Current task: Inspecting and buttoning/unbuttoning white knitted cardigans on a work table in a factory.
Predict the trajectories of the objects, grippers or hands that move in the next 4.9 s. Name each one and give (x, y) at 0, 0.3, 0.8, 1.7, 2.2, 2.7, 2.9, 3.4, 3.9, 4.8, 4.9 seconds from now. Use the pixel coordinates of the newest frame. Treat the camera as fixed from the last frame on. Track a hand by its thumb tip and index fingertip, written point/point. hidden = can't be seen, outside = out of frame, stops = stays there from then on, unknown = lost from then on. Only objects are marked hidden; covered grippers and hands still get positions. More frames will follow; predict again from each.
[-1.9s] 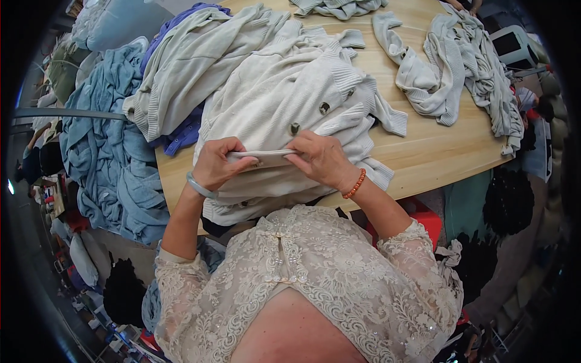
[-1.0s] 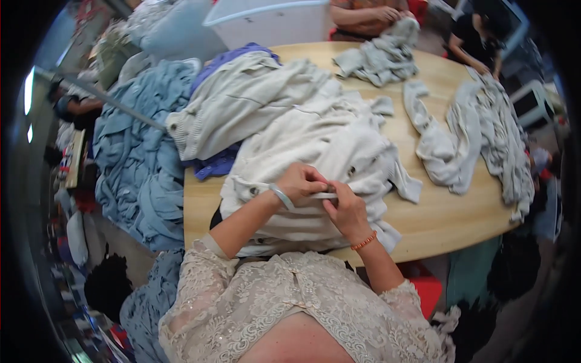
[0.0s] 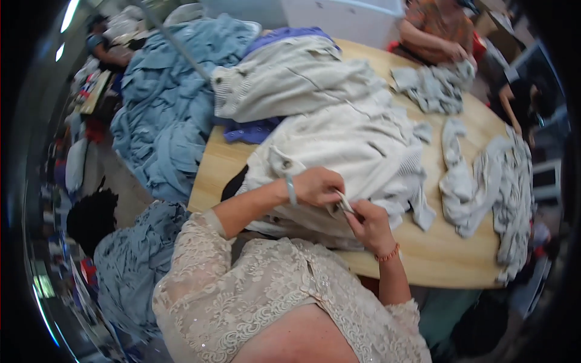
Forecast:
white knitted cardigan with dark buttons: (331, 172) (355, 173) (361, 173) (363, 172) (358, 179) (357, 176) (348, 175) (347, 175) (355, 178) (344, 180) (341, 177)
left hand: (337, 200)/(338, 194) (329, 180)/(331, 173) (357, 214)/(358, 212) (370, 203)/(367, 203) (355, 209)/(364, 206) (357, 207)/(360, 206) (360, 208)/(364, 205) (359, 208)/(355, 200) (368, 223)/(369, 216) (389, 217)/(385, 216) (389, 218)/(384, 216)
right hand: (348, 215)/(348, 208) (361, 212)/(363, 207) (360, 223)/(365, 219) (367, 219)/(375, 208) (366, 224)/(371, 211) (366, 224)/(367, 211) (373, 222)/(371, 211) (368, 224)/(375, 224) (362, 242)/(366, 239) (388, 232)/(395, 222) (389, 232)/(397, 220)

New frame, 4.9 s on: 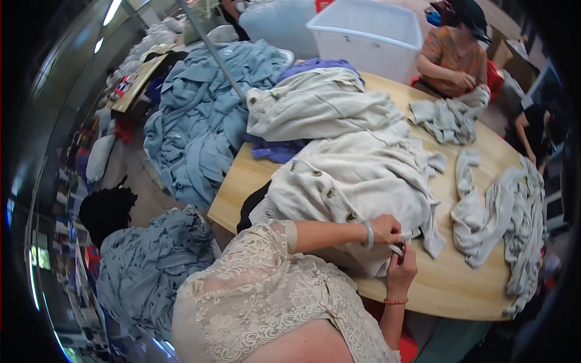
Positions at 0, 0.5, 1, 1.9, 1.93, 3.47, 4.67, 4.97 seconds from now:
white knitted cardigan with dark buttons: (356, 198) (347, 193) (354, 199) (367, 203) (368, 203) (395, 245) hidden hidden
white knitted cardigan with dark buttons: hidden hidden hidden hidden hidden (358, 176) (348, 188) (350, 185)
left hand: (399, 239)/(394, 238) (394, 251)/(391, 242) (381, 243)/(385, 239) (394, 257)/(401, 248) (393, 263)/(404, 252) (399, 216)/(407, 227) (300, 156)/(309, 149) (294, 163)/(304, 159)
right hand: (397, 252)/(406, 241) (396, 251)/(403, 241) (396, 257)/(396, 246) (390, 264)/(403, 244) (391, 264)/(403, 247) (426, 246)/(427, 244) (431, 194)/(428, 184) (420, 188)/(413, 177)

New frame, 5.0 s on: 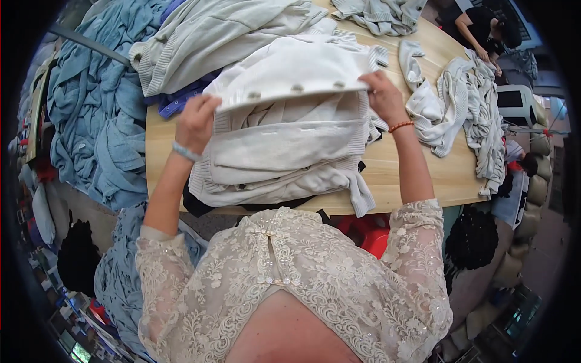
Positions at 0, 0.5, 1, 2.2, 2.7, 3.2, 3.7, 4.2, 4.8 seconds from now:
white knitted cardigan with dark buttons: (290, 109) (292, 119) (297, 114) (284, 115) (284, 112) (283, 114) (279, 117) (283, 112) (285, 115)
left hand: (210, 108)/(220, 98) (213, 160)/(205, 144) (230, 141)/(226, 134) (227, 134)/(225, 129) (225, 135)/(230, 132) (224, 137)/(227, 134) (229, 136)/(233, 133) (263, 118)/(266, 109) (267, 121)/(268, 120)
right hand: (372, 89)/(362, 78) (356, 139)/(358, 129) (419, 113)/(423, 103) (234, 155)/(235, 148) (233, 150)/(235, 136) (244, 145)/(238, 131) (246, 147)/(239, 137) (279, 138)/(278, 131) (272, 138)/(276, 129)

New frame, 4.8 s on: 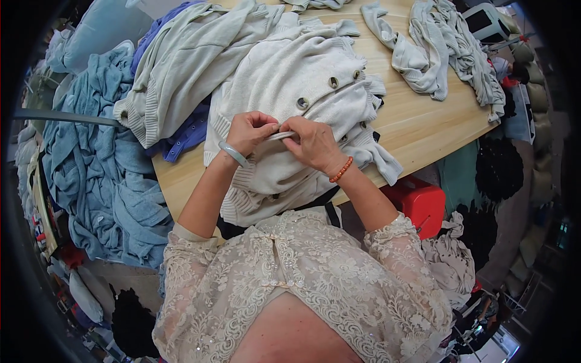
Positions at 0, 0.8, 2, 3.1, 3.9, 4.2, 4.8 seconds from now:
white knitted cardigan with dark buttons: (290, 113) (290, 108) (298, 114) (305, 105) (307, 110) (306, 107) (314, 112)
left hand: (276, 126)/(275, 125) (277, 144)/(278, 128) (253, 155)/(246, 151) (305, 120)/(304, 121) (297, 154)/(305, 150) (276, 145)/(275, 137) (316, 130)/(314, 130)
right hand: (287, 139)/(287, 130) (287, 145)/(286, 128) (321, 139)/(315, 133) (315, 139)/(315, 123) (329, 157)/(322, 152) (326, 152)/(324, 149) (324, 148)/(325, 136)

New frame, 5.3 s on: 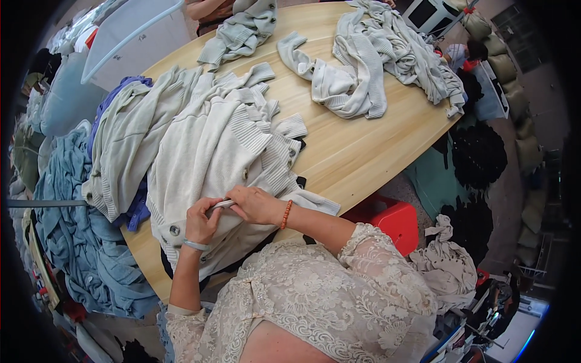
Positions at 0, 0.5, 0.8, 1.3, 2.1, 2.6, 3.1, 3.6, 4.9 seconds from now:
white knitted cardigan with dark buttons: (213, 172) (212, 184) (209, 180) (211, 181) (223, 165) (218, 171) (210, 178) (212, 180) (216, 177)
left hand: (219, 210)/(219, 203) (218, 212)/(221, 208) (206, 207)/(196, 206) (243, 187)/(241, 183) (230, 180)/(231, 182) (235, 199)/(236, 190) (232, 193)/(234, 189) (236, 177)/(237, 172) (249, 184)/(255, 177)
right hand: (235, 207)/(230, 198) (238, 210)/(230, 207) (249, 207)/(251, 201) (257, 201)/(256, 195) (241, 198)/(240, 180) (248, 200)/(244, 187) (251, 192)/(242, 188) (264, 193)/(265, 188) (273, 182)/(258, 173)

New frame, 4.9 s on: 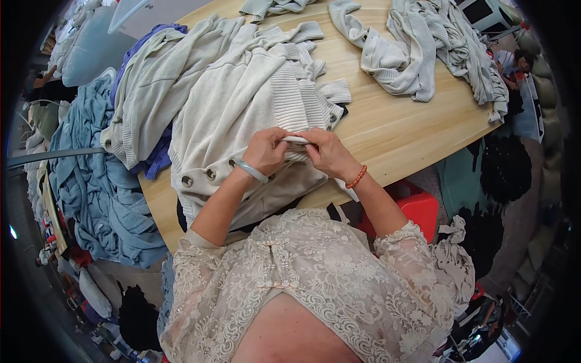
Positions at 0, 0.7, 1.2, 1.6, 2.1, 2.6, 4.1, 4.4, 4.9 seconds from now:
white knitted cardigan with dark buttons: (250, 132) (249, 128) (247, 128) (258, 141) (393, 172) (212, 94) (158, 100) stops
white knitted cardigan with dark buttons: hidden hidden hidden hidden (228, 150) (228, 150) (202, 159) (230, 144) (239, 148)
left hand: (284, 144)/(292, 137) (293, 161)/(289, 147) (219, 170)/(219, 153) (341, 220)/(365, 198) (367, 224)/(387, 187) (168, 18)/(182, 13) (154, 178)/(152, 170) (192, 205)/(185, 193) (193, 220)/(190, 214)
right hand: (310, 146)/(296, 133) (303, 151)/(307, 154) (337, 154)/(330, 137) (312, 172)/(307, 127) (417, 136)/(411, 114) (307, 137)/(302, 126) (302, 62)/(293, 55) (300, 107)/(299, 101) (304, 111)/(311, 97)

